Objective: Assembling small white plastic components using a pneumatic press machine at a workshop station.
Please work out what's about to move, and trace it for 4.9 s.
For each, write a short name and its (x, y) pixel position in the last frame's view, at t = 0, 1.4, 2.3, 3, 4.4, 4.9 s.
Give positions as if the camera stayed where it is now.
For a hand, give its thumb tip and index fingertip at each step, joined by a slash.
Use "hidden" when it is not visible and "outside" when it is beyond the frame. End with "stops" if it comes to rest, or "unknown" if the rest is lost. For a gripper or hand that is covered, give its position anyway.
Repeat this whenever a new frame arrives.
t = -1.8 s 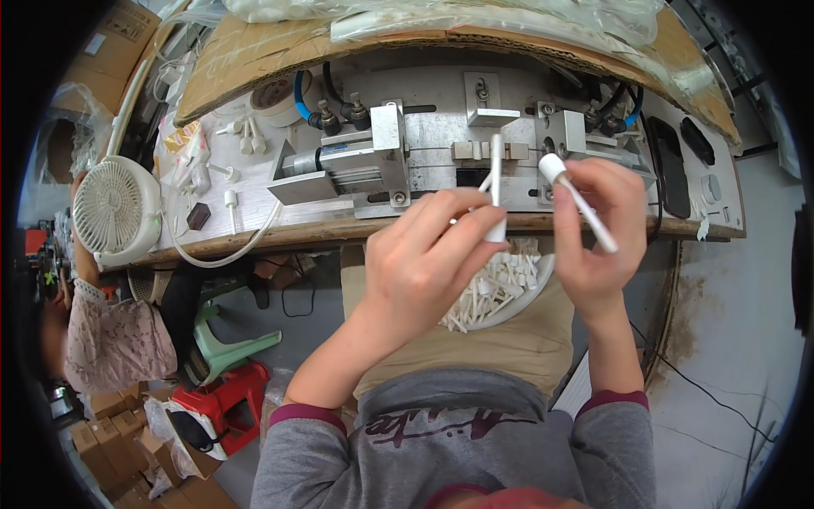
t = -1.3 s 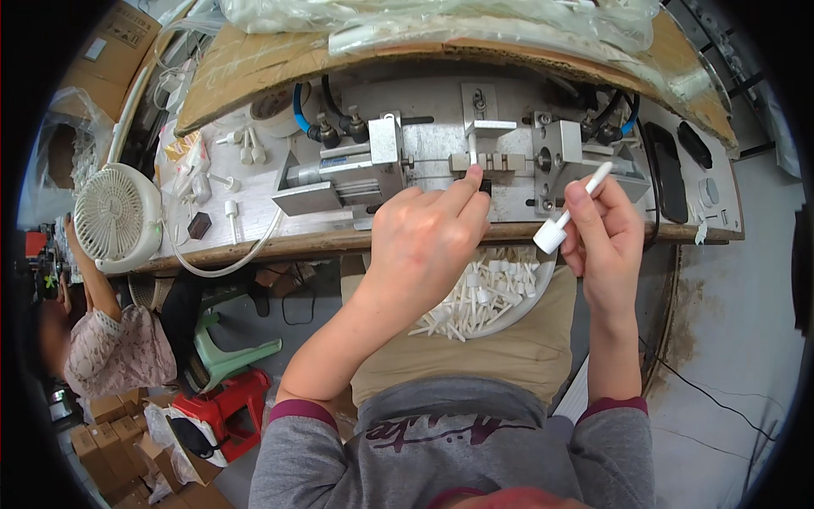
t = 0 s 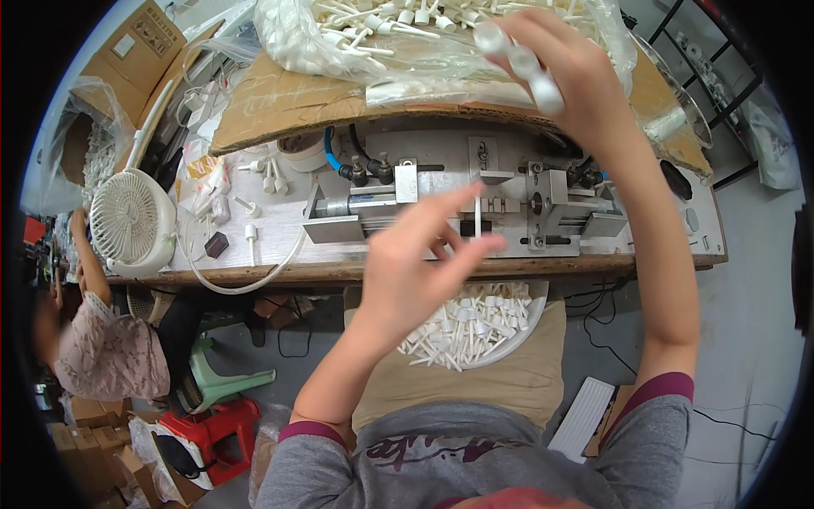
white plastic stem with cap: (491, 39) (475, 206) (475, 206) hidden hidden hidden
white plastic stem with cap: (523, 62) (517, 246) (536, 279) (476, 196) hidden hidden
white plastic stem with cap: (547, 94) (553, 320) (560, 316) (561, 245) hidden hidden
left hand: (481, 238)/(477, 190) (512, 283)/(511, 235) (509, 294)/(512, 250) (467, 263)/(474, 240) (438, 352)/(413, 289) (459, 317)/(436, 287)
right hand: (500, 58)/(491, 27) (532, 286)/(532, 252) (538, 271)/(543, 248) (524, 283)/(553, 236) (455, 360)/(475, 304) (457, 319)/(477, 278)

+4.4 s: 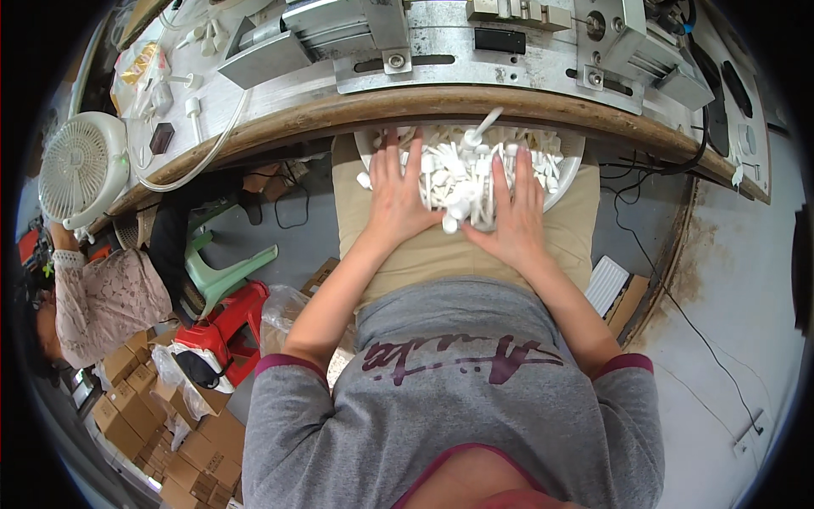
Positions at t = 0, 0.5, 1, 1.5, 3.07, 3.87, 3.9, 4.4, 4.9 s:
white plastic colander basket: (468, 163) (468, 163) (466, 163) (473, 161) (317, 196) (289, 300) (285, 304) (291, 357) (335, 365)
left hand: (449, 210)/(416, 134) (476, 169)/(446, 132) (366, 171)/(359, 160) (388, 161)/(366, 141) (272, 250)/(267, 236) (238, 337)/(235, 318) (237, 342)/(234, 323) (290, 415)/(280, 404) (358, 409)/(350, 403)
right hand: (469, 222)/(497, 155) (472, 171)/(498, 124) (490, 198)/(535, 140) (573, 159)/(581, 151) (431, 135)/(428, 131) (406, 248)/(396, 226) (401, 249)/(392, 225) (333, 267)/(332, 266) (347, 317)/(354, 308)

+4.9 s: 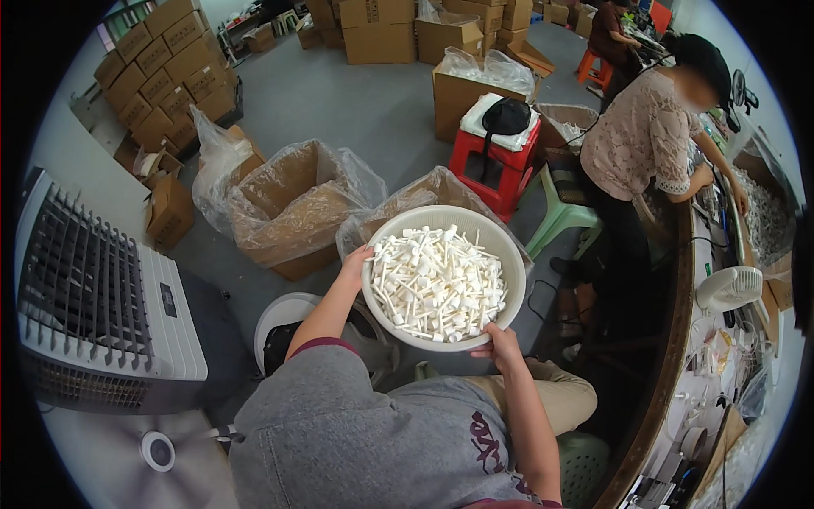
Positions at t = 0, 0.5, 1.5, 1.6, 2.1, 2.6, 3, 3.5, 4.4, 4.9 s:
white plastic colander basket: (443, 277) (447, 276) (436, 276) (440, 274) (439, 269) (439, 261) (437, 265) (435, 256) (436, 248) (442, 241)
left hand: (371, 247)/(378, 242) (376, 249)/(364, 237) (435, 294)/(436, 285) (442, 296)/(437, 281) (464, 283)/(436, 258) (471, 268)/(449, 242) (466, 274)/(439, 248) (479, 267)/(459, 233) (474, 237)/(450, 212) (490, 236)/(463, 204)
right hand: (484, 328)/(478, 328) (485, 322)/(480, 317) (520, 355)/(516, 346) stops

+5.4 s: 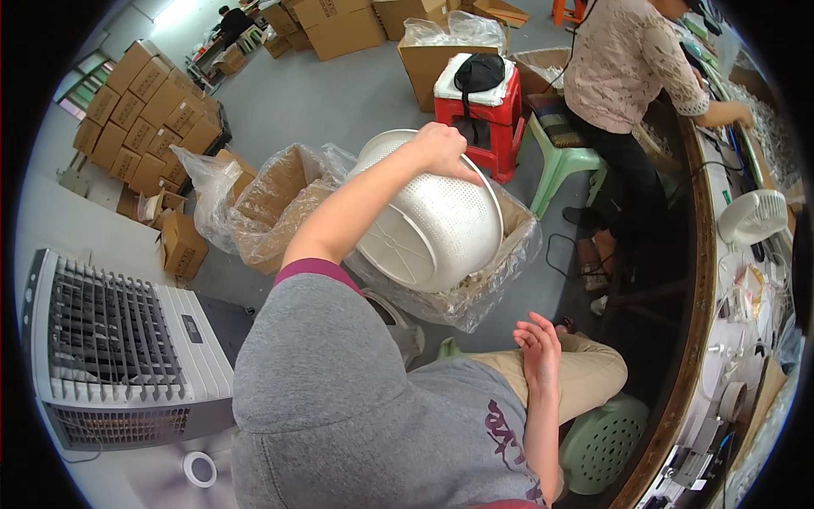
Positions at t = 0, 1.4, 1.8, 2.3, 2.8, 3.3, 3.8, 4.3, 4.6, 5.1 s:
white plastic colander basket: (425, 211) (593, 409) (601, 449) (612, 453) (612, 460) (611, 451) (610, 450) (601, 446) (602, 444) (590, 428)
left hand: (478, 188)/(443, 158) (530, 182)/(518, 145) (433, 234)/(412, 202) (449, 254)/(424, 215) (442, 267)/(452, 240) (407, 233)/(393, 206) (467, 255)/(466, 228) (440, 272)/(437, 248) (454, 272)/(463, 252) (523, 314)/(558, 305)
right hand: (537, 325)/(532, 314) (575, 469)/(588, 474) (581, 443)/(583, 455) (565, 441)/(577, 446) (558, 445)/(577, 444) (553, 440)/(571, 440) (548, 437)/(565, 437) (546, 440)/(561, 436) (552, 439)/(564, 436) (537, 438)/(549, 437)

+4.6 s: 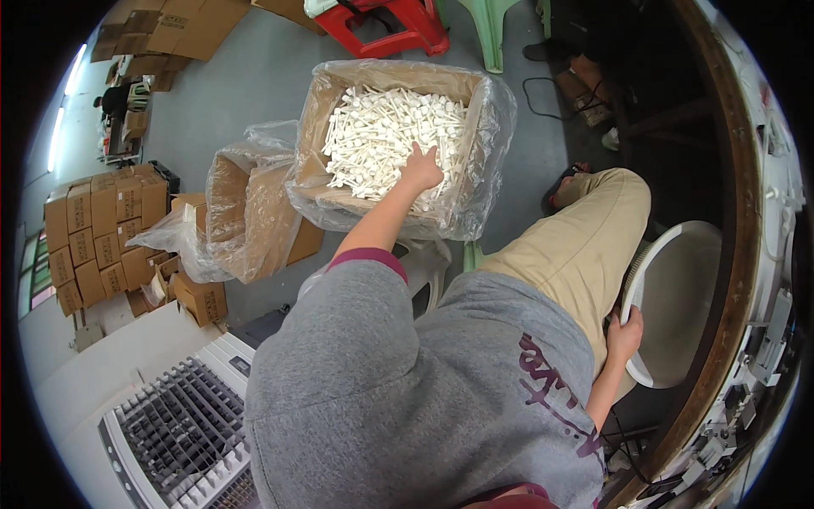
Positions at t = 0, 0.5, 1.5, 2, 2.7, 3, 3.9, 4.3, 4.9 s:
white plastic colander basket: (670, 303) (654, 290) (623, 317) (645, 328) (667, 357) stops
left hand: (435, 174)/(432, 147) (527, 199)/(565, 173) (572, 323)/(583, 315) outside outside unknown
right hand: (617, 314)/(629, 307) (601, 320)/(613, 315) (565, 329)/(582, 325) (582, 345)/(599, 339) (657, 471)/(674, 483) unknown

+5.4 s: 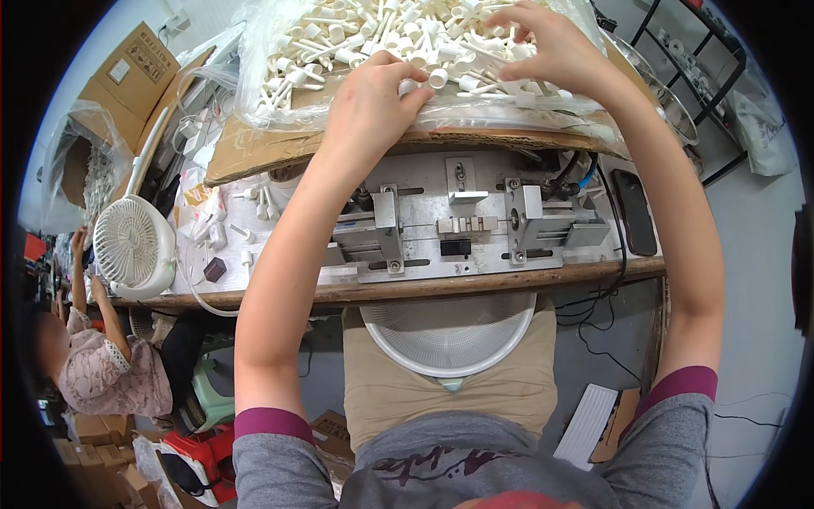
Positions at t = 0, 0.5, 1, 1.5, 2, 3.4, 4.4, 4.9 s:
white plastic stem with cap: (408, 87) (439, 173) (455, 212) (457, 212) (475, 318) stops
white plastic stem with cap: hidden (567, 53) (548, 105) (532, 167) (457, 217) (445, 317) stops
white plastic stem with cap: hidden hidden hidden hidden hidden (527, 109) (457, 208) hidden
left hand: (433, 92)/(420, 78) (458, 216)/(451, 176) (460, 278)/(462, 255) (460, 279)/(463, 255) (455, 56)/(466, 32) (465, 277)/(465, 252) (464, 87)/(448, 70) (450, 283)/(463, 254)
right hand: (504, 72)/(494, 34) (534, 61)/(540, 44) (551, 93)/(545, 73) (543, 199)/(549, 165) (477, 278)/(474, 262) (521, 127)/(526, 107) (469, 275)/(467, 258) (515, 95)/(518, 70)

